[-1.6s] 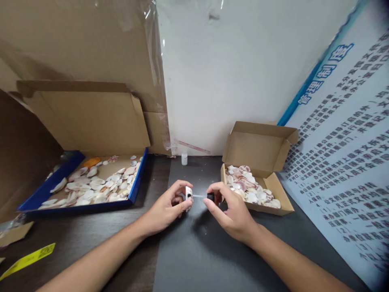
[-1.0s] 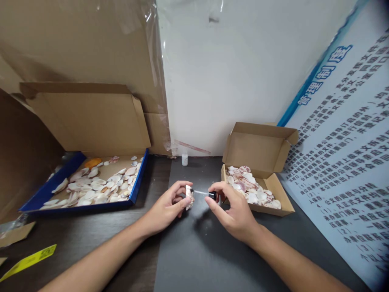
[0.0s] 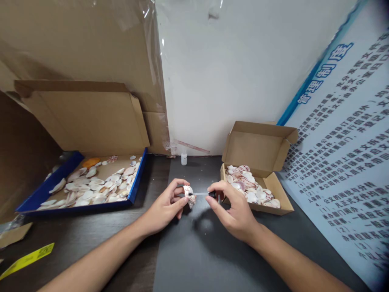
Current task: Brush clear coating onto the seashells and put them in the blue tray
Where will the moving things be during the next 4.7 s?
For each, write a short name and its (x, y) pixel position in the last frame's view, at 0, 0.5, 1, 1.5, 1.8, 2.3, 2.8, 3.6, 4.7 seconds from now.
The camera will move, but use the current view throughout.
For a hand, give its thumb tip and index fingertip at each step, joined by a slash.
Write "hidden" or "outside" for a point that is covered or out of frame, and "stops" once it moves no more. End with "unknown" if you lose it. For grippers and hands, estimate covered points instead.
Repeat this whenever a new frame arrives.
left hand: (190, 196)/(188, 188) (191, 197)/(190, 189) (192, 197)/(191, 187) (191, 196)/(190, 187) (192, 197)/(191, 188) (192, 196)/(191, 188) (190, 196)/(192, 187) (192, 196)/(191, 189) (192, 202)/(180, 198)

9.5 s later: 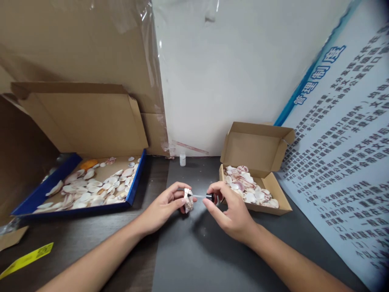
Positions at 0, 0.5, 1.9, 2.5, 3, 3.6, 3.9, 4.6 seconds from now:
left hand: (190, 199)/(192, 192) (190, 198)/(191, 192) (191, 201)/(188, 194) (191, 201)/(187, 194) (191, 201)/(187, 194) (191, 202)/(186, 195) (191, 200)/(188, 196) (193, 202)/(191, 200)

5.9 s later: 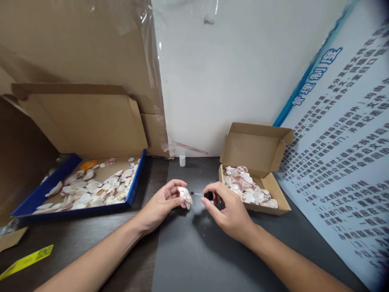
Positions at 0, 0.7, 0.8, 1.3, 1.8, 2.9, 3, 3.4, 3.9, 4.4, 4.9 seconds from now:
left hand: (189, 198)/(186, 187) (187, 193)/(181, 186) (187, 193)/(180, 187) (188, 194)/(184, 185) (189, 197)/(189, 188) (191, 201)/(194, 192) (191, 200)/(193, 192) (190, 199)/(192, 192) (189, 198)/(190, 191) (188, 195)/(189, 191) (187, 192)/(187, 187)

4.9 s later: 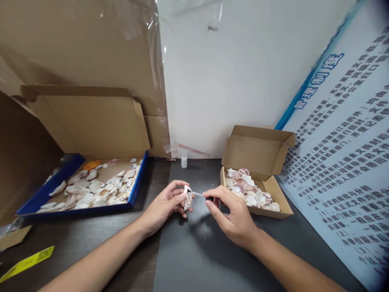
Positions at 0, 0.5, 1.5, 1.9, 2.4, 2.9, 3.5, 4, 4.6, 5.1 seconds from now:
left hand: (189, 193)/(188, 188) (190, 194)/(188, 188) (191, 197)/(188, 190) (193, 199)/(189, 191) stops
right hand: (208, 202)/(202, 199) (209, 200)/(205, 198) (209, 200)/(204, 198) (208, 203)/(203, 198) (211, 200)/(209, 193) (210, 202)/(207, 198) stops

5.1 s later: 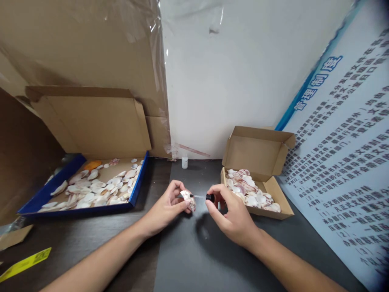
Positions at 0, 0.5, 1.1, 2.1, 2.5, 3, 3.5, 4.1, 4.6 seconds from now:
white and pink speckled seashell: (188, 200) (187, 200) (187, 199) (187, 196) (186, 197) (188, 200) (189, 201) (185, 198) (176, 200)
black-capped coating brush: (209, 197) (209, 201) (213, 196) (208, 202) (201, 192) (203, 193) (204, 190) (201, 189) (198, 201)
left hand: (194, 200)/(184, 193) (194, 200)/(189, 197) (188, 199)/(190, 202) (185, 200)/(184, 198) (184, 200)/(188, 197) (184, 203)/(189, 199) (183, 205)/(189, 201) (186, 200)/(186, 194) (178, 198)/(183, 188)
right hand: (210, 202)/(209, 197) (211, 205)/(210, 201) (212, 202)/(212, 197) (207, 206)/(209, 203) (204, 196)/(199, 195) (207, 197)/(199, 195) (207, 196)/(200, 193) (201, 194)/(197, 191) (195, 207)/(194, 203)

